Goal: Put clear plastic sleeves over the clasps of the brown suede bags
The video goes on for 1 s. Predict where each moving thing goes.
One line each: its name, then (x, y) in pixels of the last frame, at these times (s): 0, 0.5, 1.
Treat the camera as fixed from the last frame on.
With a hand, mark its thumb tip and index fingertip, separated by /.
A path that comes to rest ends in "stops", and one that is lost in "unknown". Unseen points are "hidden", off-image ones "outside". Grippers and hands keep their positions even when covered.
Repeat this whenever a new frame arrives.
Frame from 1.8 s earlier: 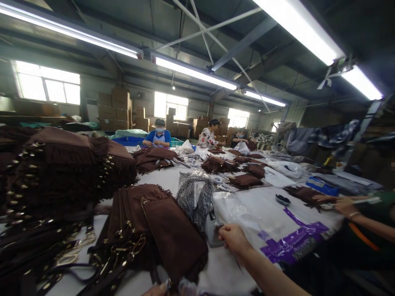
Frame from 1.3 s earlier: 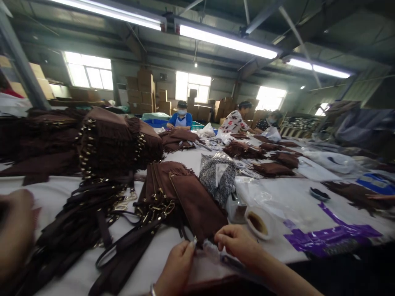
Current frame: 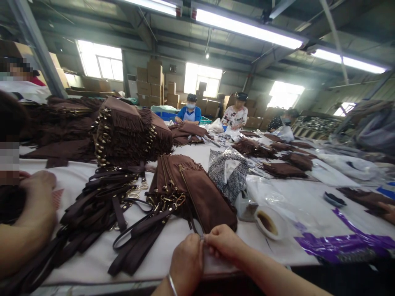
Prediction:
left hand: (199, 243)/(202, 249) (205, 236)/(206, 250) (204, 238)/(205, 254)
right hand: (206, 239)/(209, 247) (208, 244)/(205, 251) (209, 247)/(210, 259)

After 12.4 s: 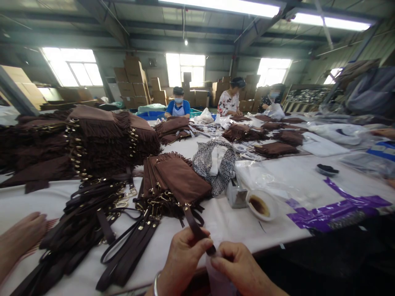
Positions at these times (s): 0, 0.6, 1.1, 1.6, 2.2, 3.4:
brown wrist strap with gold clasp: (197, 231) (213, 253) (209, 247) (207, 235) (206, 246) (200, 239)
clear plastic sleeve: (218, 278) (225, 280) (219, 259) (211, 243) (206, 251) (194, 232)
left hand: (211, 240)/(209, 236) (194, 207)/(200, 212) (196, 201)/(198, 203) (188, 197)/(192, 199) (190, 200)/(193, 201) (193, 223)/(198, 228)
right hand: (214, 261)/(222, 269) (229, 283)/(238, 290) (207, 233)/(222, 246) (198, 214)/(209, 226) (194, 221)/(202, 235) (182, 201)/(184, 207)

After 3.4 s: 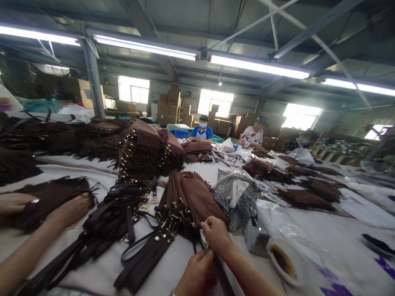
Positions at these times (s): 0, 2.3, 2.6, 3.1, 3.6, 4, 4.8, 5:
brown wrist strap with gold clasp: (218, 270) (217, 284) (215, 292) outside outside outside (188, 267) (187, 265)
clear plastic sleeve: (213, 259) (217, 284) outside outside outside outside (189, 262) (188, 261)
left hand: (215, 248)/(217, 257) (214, 248)/(217, 264) (207, 228)/(210, 239) (209, 258)/(212, 268) (200, 235)/(202, 242) (197, 238)/(195, 247) (195, 254)/(194, 266) (195, 254)/(194, 264)
right hand: (204, 222)/(204, 228) outside outside outside unknown

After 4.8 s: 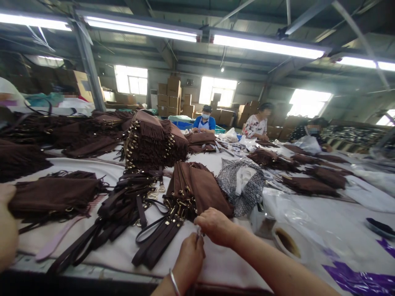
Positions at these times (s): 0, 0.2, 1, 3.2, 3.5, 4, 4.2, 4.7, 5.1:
brown wrist strap with gold clasp: (197, 247) (197, 245) (194, 262) hidden (203, 239) (203, 241) (203, 241) (205, 245) (204, 257)
clear plastic sleeve: (198, 243) (198, 242) (194, 262) hidden (205, 232) (202, 237) (203, 237) (205, 239) (206, 252)
left hand: (204, 236)/(203, 246) (203, 235)/(204, 245) (196, 230)/(204, 241) unknown
right hand: (203, 231)/(198, 229) (202, 234)/(200, 235) (203, 236)/(203, 234) (267, 235)/(264, 240) (216, 238)/(215, 248) (206, 237)/(205, 243) (206, 238)/(205, 243) (214, 244)/(208, 244) (214, 248)/(212, 240)

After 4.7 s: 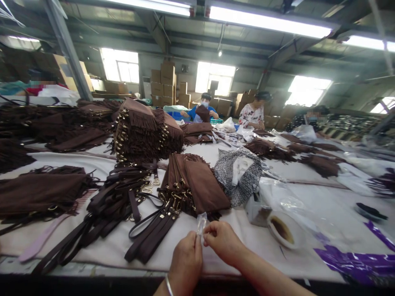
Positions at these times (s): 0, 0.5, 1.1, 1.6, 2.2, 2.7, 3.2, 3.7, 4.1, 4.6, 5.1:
brown wrist strap with gold clasp: (200, 238) (199, 249) (201, 266) (226, 268) (234, 269) (231, 272) (210, 240) (227, 269) (233, 272) (232, 252) (219, 231)
clear plastic sleeve: (201, 232) (201, 244) (201, 266) (226, 268) (234, 269) (226, 264) (208, 231) (222, 260) (237, 281) (237, 261) (227, 241)
left hand: (198, 237)/(201, 247) (204, 236)/(204, 251) (205, 237)/(209, 253) (210, 244)/(214, 264) (215, 245)/(212, 247) (208, 242)/(206, 248) (210, 240)/(210, 250) (214, 236)/(213, 246) (222, 222)/(215, 228) (215, 205)/(210, 213) (208, 199)/(203, 208)
right hand: (209, 237)/(203, 237) (210, 240)/(208, 232) (206, 240)/(204, 229) (213, 233)/(216, 241) (210, 240)/(215, 247) (211, 238)/(216, 246) (210, 246)/(211, 251) (217, 239)/(215, 246) (229, 237)/(218, 246) (230, 267)/(224, 261) (260, 247)/(254, 252)

